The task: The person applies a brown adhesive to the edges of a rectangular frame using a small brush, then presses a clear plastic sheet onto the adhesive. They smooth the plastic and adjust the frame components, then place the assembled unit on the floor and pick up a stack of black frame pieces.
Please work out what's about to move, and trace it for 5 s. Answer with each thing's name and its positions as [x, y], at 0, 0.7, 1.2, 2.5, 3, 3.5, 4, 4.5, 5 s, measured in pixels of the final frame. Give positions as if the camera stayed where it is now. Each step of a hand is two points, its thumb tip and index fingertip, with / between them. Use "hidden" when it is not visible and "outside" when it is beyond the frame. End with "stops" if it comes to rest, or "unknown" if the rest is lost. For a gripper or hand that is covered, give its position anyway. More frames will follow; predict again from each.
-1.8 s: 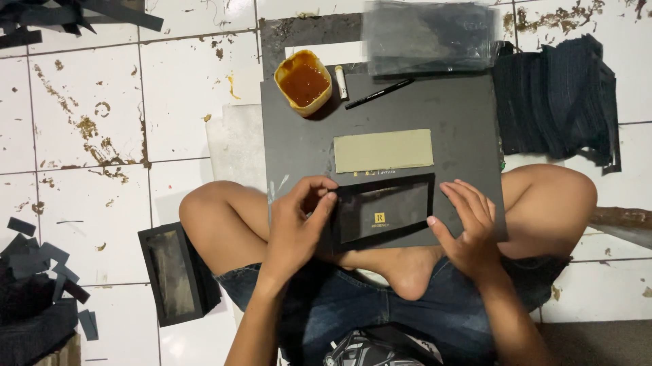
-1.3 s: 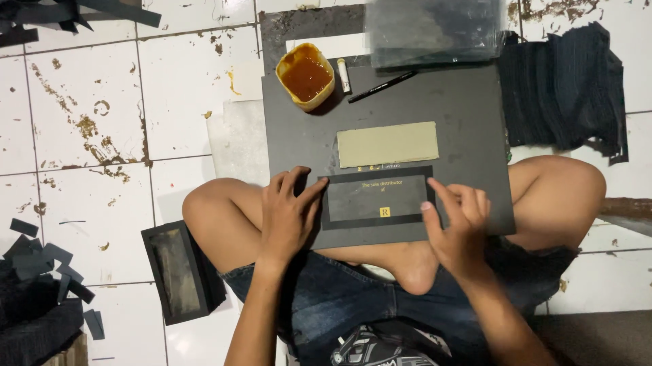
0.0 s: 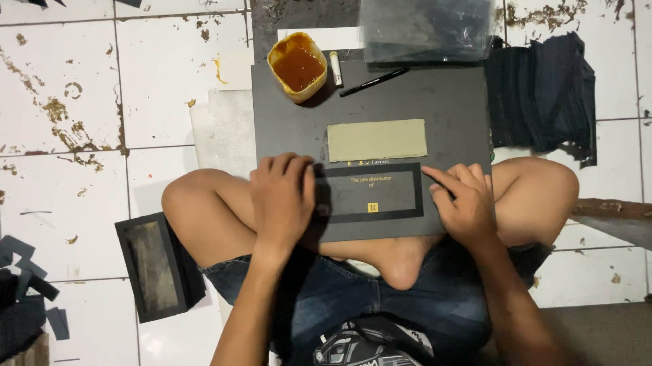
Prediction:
left hand: [312, 170]/[316, 163] [398, 173]/[413, 168] [332, 193]/[344, 173] [372, 213]/[368, 188] [373, 212]/[369, 188] [374, 212]/[370, 187] [376, 213]/[381, 194] [386, 212]/[388, 197] [385, 210]/[389, 197]
right hand: [432, 187]/[421, 169] [430, 227]/[412, 207] [417, 241]/[411, 208] [390, 216]/[391, 207] [392, 214]/[395, 202] [392, 213]/[397, 206] stops

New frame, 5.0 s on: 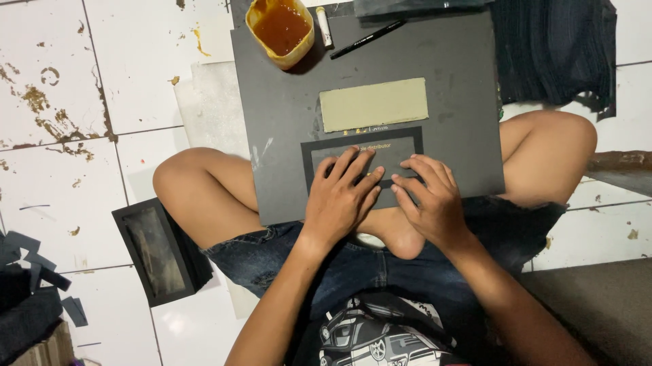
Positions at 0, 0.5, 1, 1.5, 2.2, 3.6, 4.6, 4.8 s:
left hand: [381, 183]/[384, 169] [383, 183]/[385, 170] [312, 170]/[318, 143] [327, 191]/[315, 151] [321, 194]/[312, 151] [283, 162]/[309, 152] [296, 163]/[309, 151] [295, 163]/[310, 151]
right hand: [394, 185]/[393, 178] [422, 195]/[412, 177] [421, 200]/[414, 177] [388, 212]/[379, 187] [336, 223]/[330, 195] [323, 180]/[305, 165] [382, 160]/[375, 145] [423, 155]/[414, 142]

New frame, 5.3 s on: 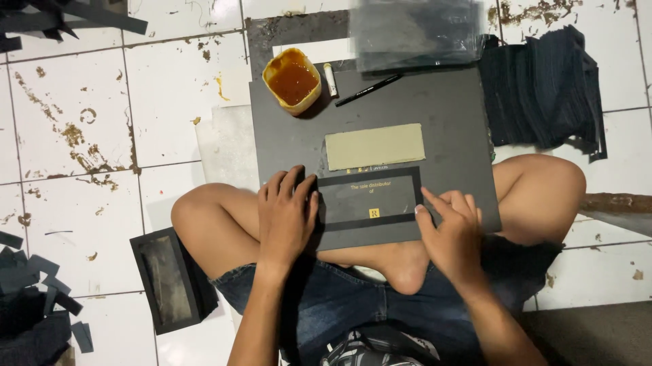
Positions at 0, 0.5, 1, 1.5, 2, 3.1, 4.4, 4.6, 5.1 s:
black frame with clear plastic window: [367, 198] [375, 206] [341, 224] [183, 258] [165, 267] [164, 259] [166, 253] [166, 254] [159, 259]
left hand: [317, 191]/[315, 175] [332, 209]/[330, 205] [270, 227]/[270, 218] [152, 309]/[150, 292] [165, 315]/[163, 306] [200, 282]/[154, 286] [202, 239]/[144, 245] [203, 239]/[146, 245] [189, 224]/[131, 229]
right hand: [418, 210]/[420, 191] [428, 204]/[433, 184] [417, 219]/[408, 211] [228, 214]/[215, 206] [166, 211]/[162, 212] [162, 218]/[169, 207] [165, 209]/[175, 206] [165, 207]/[176, 207] [119, 187]/[106, 187]

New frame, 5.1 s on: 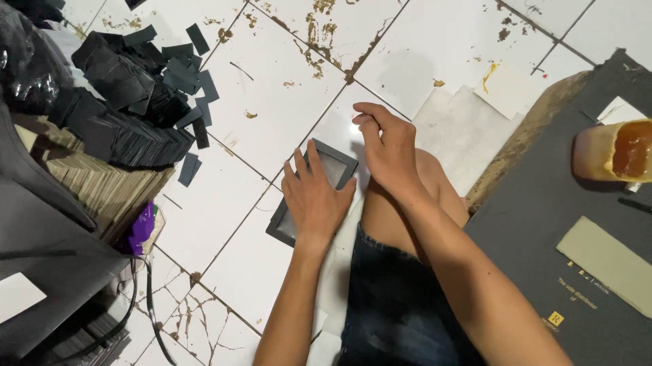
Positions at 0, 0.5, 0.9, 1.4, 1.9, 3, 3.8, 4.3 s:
black frame with clear plastic window: [313, 193] [313, 193] [315, 191] [313, 191] [310, 195] [389, 235] hidden hidden
left hand: [354, 184]/[309, 145] [337, 172]/[286, 144] [255, 231]/[267, 229] [260, 217]/[279, 212] [253, 225]/[274, 221] [553, 313]/[565, 287] outside outside
right hand: [372, 121]/[355, 107] [371, 122]/[358, 108] [323, 125]/[339, 138] [315, 123]/[334, 149] [319, 123]/[335, 145] [547, 351]/[541, 337] outside outside

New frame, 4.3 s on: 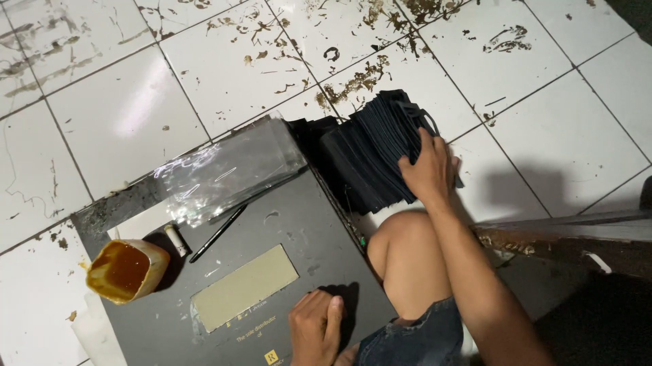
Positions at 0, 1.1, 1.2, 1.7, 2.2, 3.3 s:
bunch of black frame pieces: [426, 140] [391, 131] [388, 148] [395, 153] stops
single black frame piece: hidden [375, 162] [368, 164] [371, 166] [365, 167] [280, 347]
left hand: [337, 299]/[334, 320] [337, 301]/[331, 320] [337, 300]/[330, 320] [338, 299]/[333, 317] [337, 299]/[332, 317] outside
right hand: [407, 158]/[422, 130] [424, 143]/[403, 119] [418, 147]/[408, 146] [387, 167]/[391, 150] [390, 172]/[384, 167] [315, 291]/[305, 272]

